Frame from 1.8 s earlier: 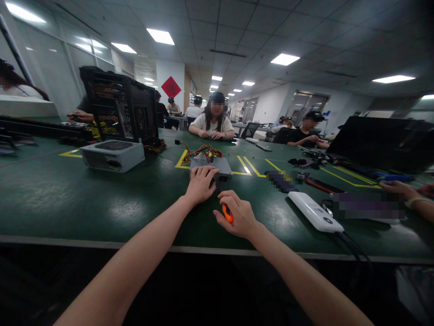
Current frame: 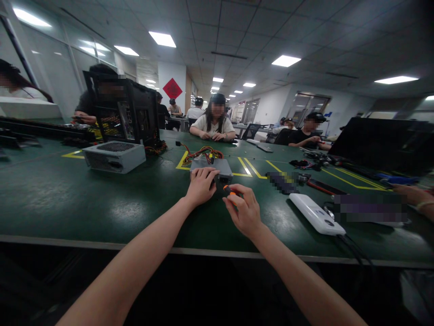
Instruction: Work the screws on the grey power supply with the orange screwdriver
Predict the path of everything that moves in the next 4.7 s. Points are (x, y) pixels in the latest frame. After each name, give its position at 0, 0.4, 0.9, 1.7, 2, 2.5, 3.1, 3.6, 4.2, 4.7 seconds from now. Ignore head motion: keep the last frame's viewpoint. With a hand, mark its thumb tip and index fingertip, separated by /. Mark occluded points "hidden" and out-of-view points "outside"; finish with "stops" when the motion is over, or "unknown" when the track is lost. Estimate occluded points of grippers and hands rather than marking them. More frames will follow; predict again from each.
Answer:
orange and black screwdriver: (230, 192) (229, 195) (227, 200) (229, 197) (230, 200) (230, 198) (230, 200) (231, 200) (232, 199) (231, 202)

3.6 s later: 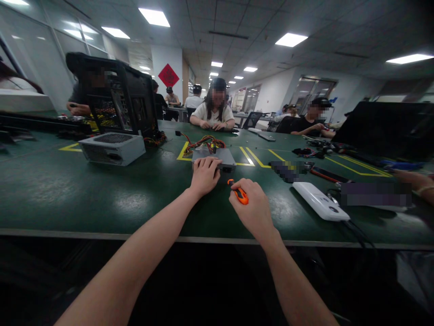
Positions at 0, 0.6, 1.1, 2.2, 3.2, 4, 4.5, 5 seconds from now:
right hand: (233, 189)/(233, 192) (234, 186)/(236, 184) (234, 190)/(234, 190) (239, 184)/(238, 180) (234, 191)/(229, 186) (225, 195)/(227, 191) (231, 192)/(232, 186) (232, 191)/(235, 183)

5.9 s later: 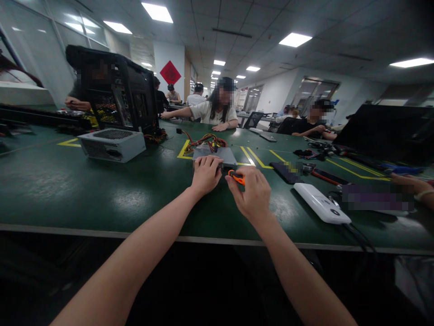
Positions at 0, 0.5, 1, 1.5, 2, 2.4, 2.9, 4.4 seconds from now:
orange and black screwdriver: (235, 177) (229, 188) (240, 185) (239, 195) (237, 192) (237, 191) (236, 189) (234, 183)
right hand: (231, 179)/(233, 175) (226, 193)/(226, 186) (236, 190)/(237, 187) (231, 193)/(231, 196) (232, 193)/(230, 193) (232, 192)/(229, 191) (232, 191)/(234, 193) (230, 189)/(233, 182)

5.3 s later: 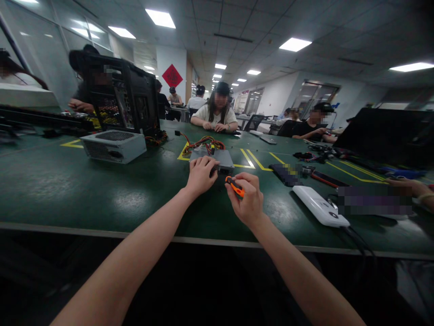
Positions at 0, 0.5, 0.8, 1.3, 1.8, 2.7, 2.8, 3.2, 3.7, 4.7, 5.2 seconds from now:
right hand: (229, 188)/(233, 181) (228, 192)/(227, 187) (226, 193)/(222, 190) (230, 190)/(231, 185) (230, 189)/(229, 184) (228, 191)/(229, 185) (227, 191)/(227, 187) (229, 192)/(223, 189) (229, 191)/(226, 187) (230, 191)/(231, 184) (228, 190)/(228, 186)

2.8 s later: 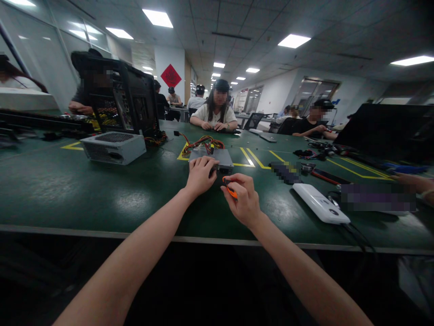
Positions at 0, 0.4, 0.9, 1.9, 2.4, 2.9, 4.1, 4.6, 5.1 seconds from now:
orange and black screwdriver: (229, 188) (230, 184) (232, 182) (230, 183) (230, 185) (238, 174) (229, 185) stops
right hand: (226, 190)/(226, 186) (228, 191)/(221, 188) (228, 190)/(225, 186) (229, 190)/(229, 183) (227, 189)/(227, 185) (239, 176)/(244, 168) (226, 187)/(225, 183) (225, 187)/(229, 182) (226, 188)/(228, 184)

